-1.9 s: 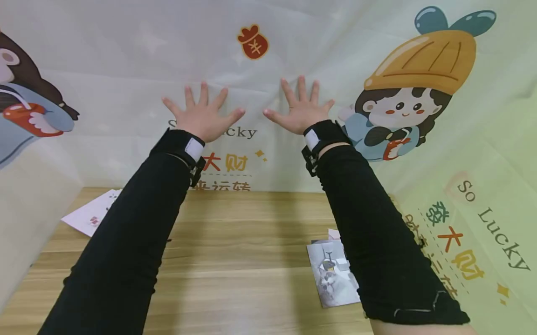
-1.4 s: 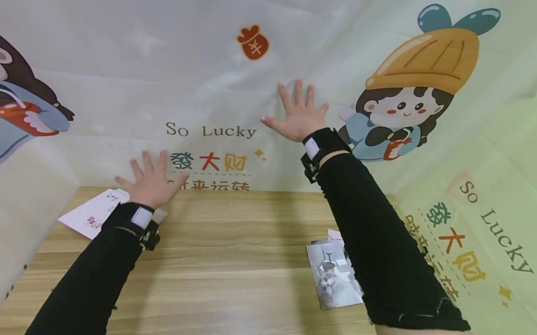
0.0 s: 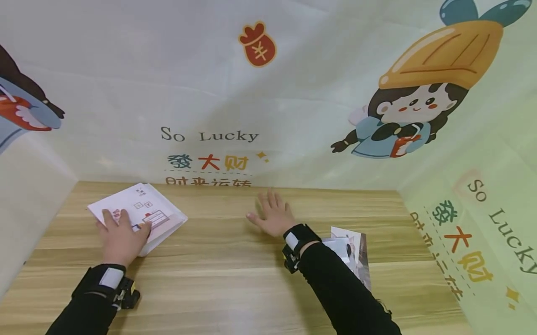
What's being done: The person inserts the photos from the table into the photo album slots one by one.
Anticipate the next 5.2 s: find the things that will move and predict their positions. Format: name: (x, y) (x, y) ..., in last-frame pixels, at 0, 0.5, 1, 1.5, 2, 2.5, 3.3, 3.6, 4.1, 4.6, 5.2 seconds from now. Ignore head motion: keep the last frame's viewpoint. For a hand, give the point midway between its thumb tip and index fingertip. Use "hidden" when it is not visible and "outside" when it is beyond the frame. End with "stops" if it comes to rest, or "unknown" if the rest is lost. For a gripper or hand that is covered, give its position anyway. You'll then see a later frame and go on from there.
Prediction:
white photo album: (138, 216) (184, 223) (220, 229) (237, 234) (250, 243) (255, 250) (255, 247) (253, 245) (245, 249) (227, 248) (224, 252)
left hand: (140, 214) (180, 219) (213, 226) unknown
right hand: (249, 199) (248, 212) (246, 219) (249, 226) (260, 236) (267, 247) (264, 244) (256, 236) (241, 247) (249, 263) (256, 268)

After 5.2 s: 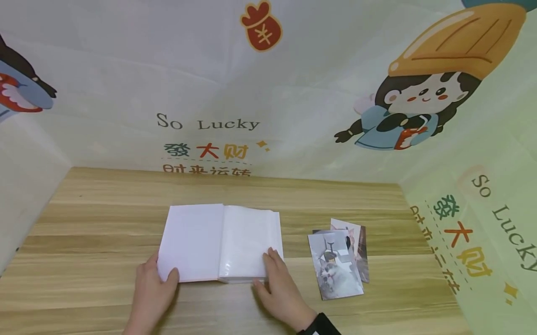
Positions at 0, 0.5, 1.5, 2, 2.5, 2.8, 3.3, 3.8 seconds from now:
white photo album: (222, 243) (221, 243) (221, 244) (220, 243) (224, 252) (229, 258) hidden hidden
pale gray cat photo: (336, 264) (336, 264) (334, 265) (334, 266) (333, 264) (335, 234) (290, 173) (268, 185)
left hand: (167, 255) (181, 257) (232, 224) (230, 225) (234, 233) (238, 237) unknown
right hand: (254, 260) (255, 261) (326, 244) (327, 245) (330, 241) (334, 211) (300, 168) (279, 178)

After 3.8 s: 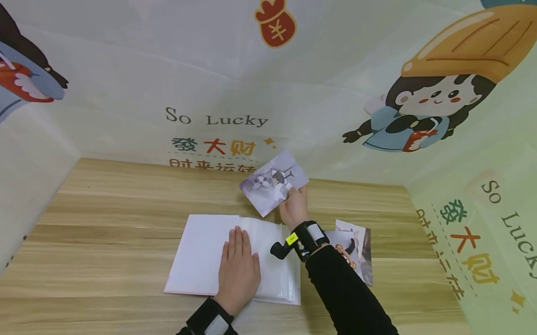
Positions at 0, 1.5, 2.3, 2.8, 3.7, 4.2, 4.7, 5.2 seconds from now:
pale gray cat photo: (274, 183) (268, 203) (262, 220) (263, 224) (262, 238) (260, 248) (260, 256) (260, 258)
right hand: (285, 177) (281, 187) (271, 202) (256, 183) (251, 201) (249, 211) (247, 222) (273, 220)

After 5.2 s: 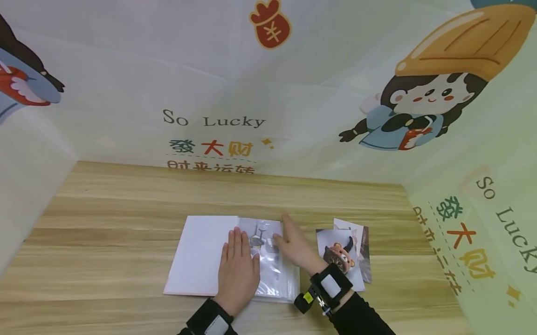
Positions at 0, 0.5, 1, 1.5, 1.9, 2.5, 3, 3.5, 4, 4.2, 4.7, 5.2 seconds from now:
white photo album: (234, 258) (233, 259) (235, 257) (235, 257) (236, 256) (235, 257) (235, 257) (236, 257) (245, 263) stops
photo of cat in orange hat: (339, 257) (339, 257) (339, 257) (339, 257) (339, 257) (339, 259) (341, 259) (342, 257) (329, 216) (303, 189) (244, 183) (233, 187)
right hand: (272, 220) (272, 246) (255, 255) (224, 267) (275, 246) (333, 238) (333, 240) (337, 237) (330, 196) (309, 175) (262, 175) (252, 182)

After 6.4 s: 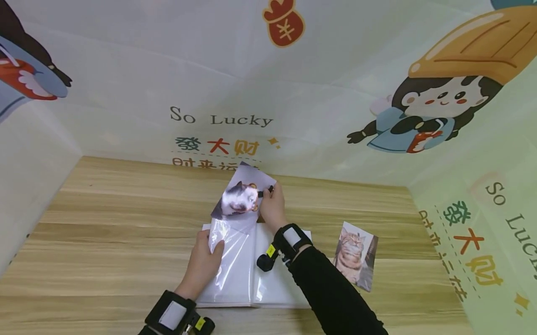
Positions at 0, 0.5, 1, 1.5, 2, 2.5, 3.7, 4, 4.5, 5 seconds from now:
photo of cat in orange hat: (243, 197) (242, 195) (239, 199) (239, 201) (237, 202) (234, 211) (232, 220) (233, 222) (232, 233) (230, 245)
right hand: (261, 184) (258, 179) (255, 181) (252, 186) (248, 185) (244, 194) (227, 191) (230, 190) (228, 200) (226, 209)

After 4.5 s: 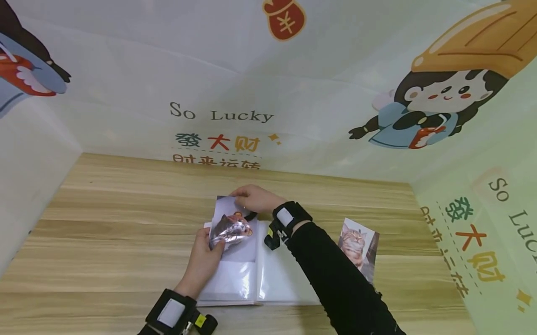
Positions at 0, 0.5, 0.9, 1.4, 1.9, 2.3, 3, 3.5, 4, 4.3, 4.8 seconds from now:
white photo album: (258, 263) (256, 263) (257, 263) (256, 263) (250, 259) (237, 253) (227, 247) stops
photo of cat in orange hat: (232, 230) (231, 242) (230, 252) (230, 256) (223, 252) (210, 247) (201, 242) stops
ginger cat photo: (357, 250) (357, 250) (357, 250) (357, 250) (357, 250) (357, 250) (360, 263) (350, 274) (341, 271) (334, 268) (326, 245)
left hand: (217, 231) (216, 232) (217, 230) (217, 230) (208, 227) (196, 222) (185, 218) (213, 225) (235, 230) stops
right hand: (229, 197) (227, 206) (227, 214) (229, 219) (256, 199) (332, 200) (359, 236) (345, 246) (333, 241) (325, 238) (321, 208)

